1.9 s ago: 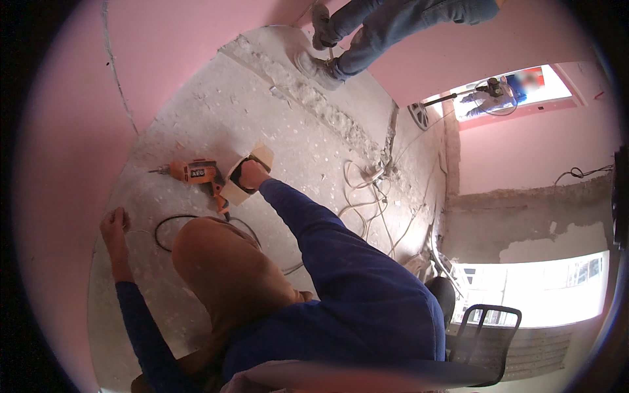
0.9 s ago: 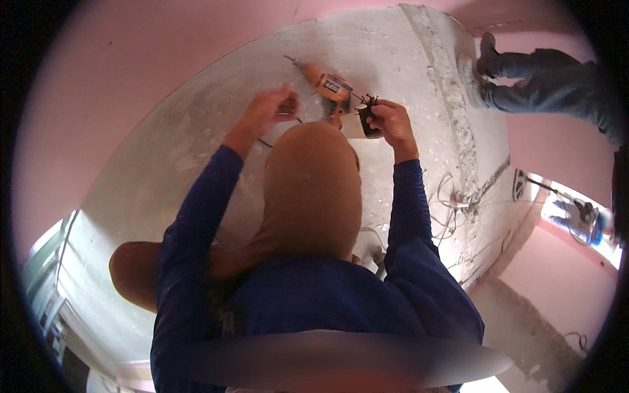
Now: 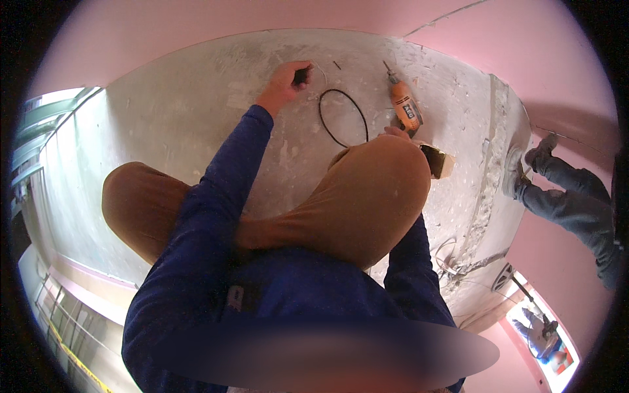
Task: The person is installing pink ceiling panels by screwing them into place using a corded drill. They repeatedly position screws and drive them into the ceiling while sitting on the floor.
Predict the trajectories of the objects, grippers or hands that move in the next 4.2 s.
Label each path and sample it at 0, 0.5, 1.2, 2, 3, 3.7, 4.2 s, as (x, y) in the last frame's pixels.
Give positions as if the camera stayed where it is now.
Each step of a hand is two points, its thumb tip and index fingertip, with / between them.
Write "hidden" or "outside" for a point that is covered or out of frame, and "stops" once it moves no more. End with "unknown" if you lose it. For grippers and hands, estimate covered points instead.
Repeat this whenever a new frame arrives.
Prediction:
orange corded drill: (405, 106) (405, 106) (405, 106) (408, 107) (333, 91) (330, 86) (319, 83)
handful of black screws: (301, 76) (300, 89) (319, 99) (286, 67) (284, 59) (286, 54) (285, 44)
black screw: (337, 65) (336, 64) (314, 57) (285, 49) (277, 42) (279, 37) (281, 27)
left hand: (307, 62)/(310, 67) (312, 75)/(312, 80) (336, 92)/(334, 93) (288, 52)/(293, 52) (280, 42)/(286, 43) (281, 39)/(288, 40) (283, 29)/(289, 30)
right hand: (379, 133)/(382, 129) (337, 75)/(339, 69) (344, 91)/(342, 88) (396, 127)/(417, 126) (342, 123)/(349, 94) (337, 122)/(352, 91) (337, 113)/(337, 81)

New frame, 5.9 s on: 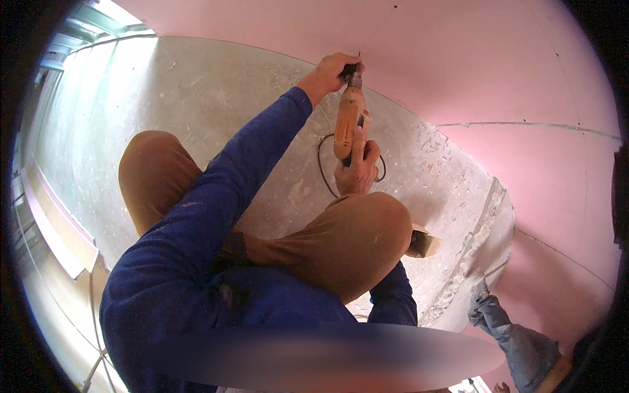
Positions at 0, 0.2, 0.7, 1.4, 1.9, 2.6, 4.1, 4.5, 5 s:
orange corded drill: (351, 121) (350, 121) (351, 116) (348, 116) (346, 115) (346, 116) (347, 105) stops
left hand: (357, 55)/(360, 61) (357, 54)/(361, 60) (358, 50)/(362, 56) (347, 115)/(345, 107) (347, 107)/(346, 106) (347, 113)/(345, 106) (346, 104)/(350, 103) (344, 97)/(350, 95) (350, 111)/(357, 97)
right hand: (347, 158)/(359, 128) (347, 157)/(359, 128) (346, 154)/(359, 123) (336, 151)/(358, 124) (329, 155)/(354, 124) (332, 156)/(349, 124) (338, 143)/(351, 111) (344, 139)/(346, 107) (342, 140)/(349, 107)

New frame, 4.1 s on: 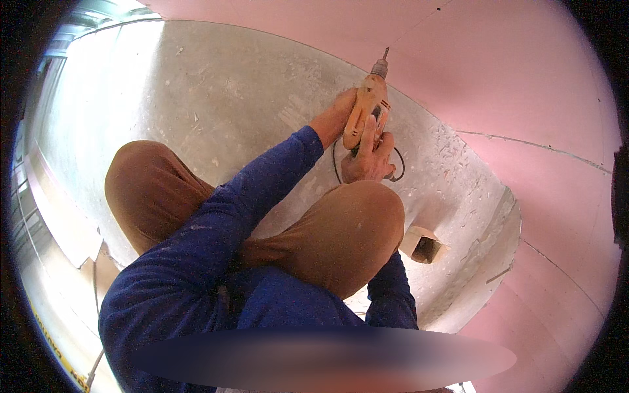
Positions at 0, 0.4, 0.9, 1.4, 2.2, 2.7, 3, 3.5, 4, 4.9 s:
orange corded drill: (368, 108) (368, 105) (370, 106) (370, 105) (368, 119) (361, 86) (373, 93) (366, 101) (372, 97) (344, 100)
handful of black screws: hidden hidden hidden hidden (324, 91) (298, 16) outside outside outside outside
black screw: (388, 48) (389, 47) (388, 48) (389, 49) (425, 33) (446, 26) (446, 26) hidden hidden hidden
left hand: (364, 103)/(368, 102) (364, 96)/(369, 94) (369, 112)/(376, 98) (368, 110)/(377, 98) (324, 74)/(327, 82) (291, 1)/(296, 2) outside outside outside outside
right hand: (354, 147)/(371, 117) (361, 143)/(367, 111) (359, 144)/(370, 112) (361, 142)/(368, 112) (368, 150)/(382, 114) (368, 103)/(368, 81) (375, 109)/(378, 89) (373, 125)/(376, 93) (367, 115)/(378, 93) (341, 119)/(357, 102)

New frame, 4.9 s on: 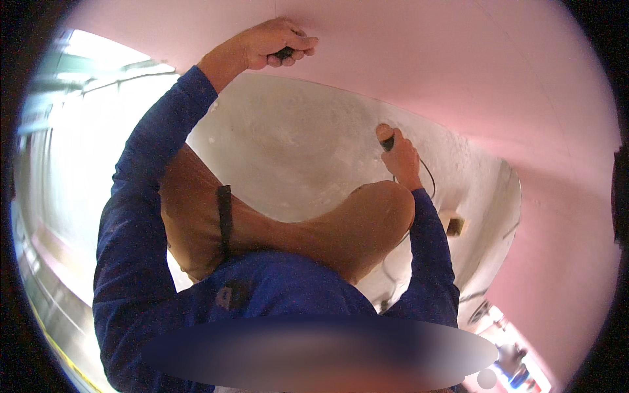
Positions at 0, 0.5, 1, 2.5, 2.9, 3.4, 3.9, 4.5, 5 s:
orange corded drill: (386, 137) (413, 183) (446, 154) (422, 146) (351, 186) (349, 194) (390, 204) (449, 182) (450, 177)
handful of black screws: (284, 53) (222, 13) (227, 18) (271, 74) (279, 80) (311, 77) (394, 73) (454, 50) (454, 51)
black screw: hidden hidden hidden hidden (295, 52) (327, 43) (424, 43) (493, 38) (492, 36)
left hand: (319, 40)/(307, 54) outside/(257, 9) (260, 3)/(248, 9) (287, 57)/(289, 62) (293, 53)/(301, 61) (326, 43)/(335, 57) (426, 45)/(426, 62) (482, 36)/(482, 43) (480, 38)/(481, 42)
right hand: (388, 152)/(395, 136) (395, 202)/(423, 188) (414, 185)/(457, 167) (385, 175)/(427, 159) (323, 229)/(364, 196) (318, 234)/(365, 203) (346, 231)/(406, 218) (398, 202)/(456, 193) (400, 197)/(458, 191)

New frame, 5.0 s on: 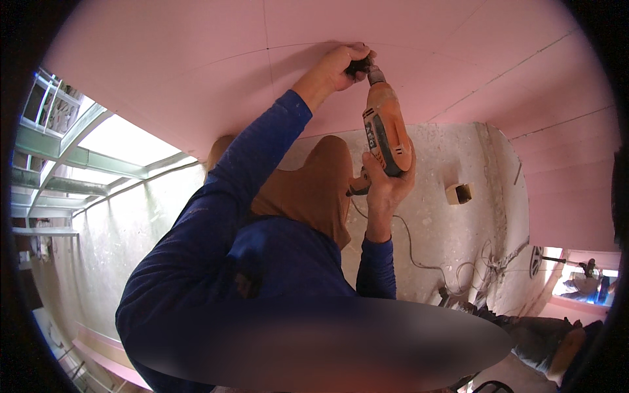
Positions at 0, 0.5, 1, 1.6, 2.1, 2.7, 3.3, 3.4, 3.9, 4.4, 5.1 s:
orange corded drill: (387, 129) (393, 128) (393, 128) (392, 128) (394, 127) (393, 126) (392, 126) (392, 126) (391, 122) (386, 117) (385, 112)
handful of black screws: (359, 66) (339, 79) (323, 88) (312, 102) (305, 118) (302, 132) (301, 137) (301, 138) (299, 140) (299, 141) (290, 146)
black screw: (365, 45) (364, 46) (363, 46) (362, 44) (358, 41) (355, 38) (354, 37) (353, 37) (353, 37) (356, 39) (360, 43)
left hand: (367, 48)/(369, 50) (346, 58)/(353, 66) (330, 67)/(337, 75) (319, 82)/(325, 89) (310, 99)/(316, 105) (306, 114)/(312, 121) unknown
right hand: (366, 154)/(401, 135) (372, 152)/(406, 134) (375, 153)/(407, 135) (372, 155)/(406, 136) (373, 154)/(409, 135) (374, 153)/(413, 131) (372, 154)/(413, 132) (372, 154)/(413, 131) (370, 150)/(412, 128) (375, 147)/(405, 117) (379, 143)/(403, 110)

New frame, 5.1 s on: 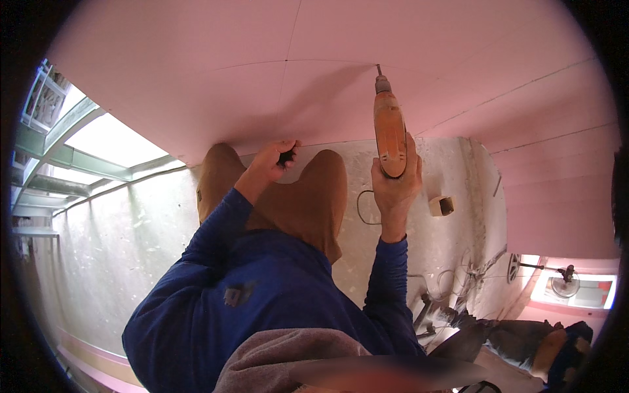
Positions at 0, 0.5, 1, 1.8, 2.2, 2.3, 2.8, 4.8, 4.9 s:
orange corded drill: (390, 134) (396, 132) (392, 130) (329, 176) (308, 188) (307, 188) (295, 184) (232, 178) (232, 178)
handful of black screws: (286, 157) (280, 159) (279, 160) (253, 158) (246, 152) (242, 150) (227, 145) (175, 132) (169, 134)
black screw: hidden hidden hidden hidden hidden (247, 134) (234, 131) (191, 88) (191, 87)
left hand: (292, 139)/(298, 144) (285, 141)/(290, 146) (284, 143)/(290, 147) (258, 137)/(263, 144) (245, 129)/(254, 136) (240, 128)/(248, 136) (225, 121)/(234, 131) (166, 109)/(175, 109) (160, 113)/(169, 113)
right hand: (381, 162)/(408, 133) (379, 160)/(407, 135) (377, 159)/(404, 134) (326, 211)/(341, 175) (309, 224)/(322, 182) (308, 224)/(321, 182) (301, 219)/(312, 174) (230, 214)/(247, 174) (230, 214)/(248, 174)

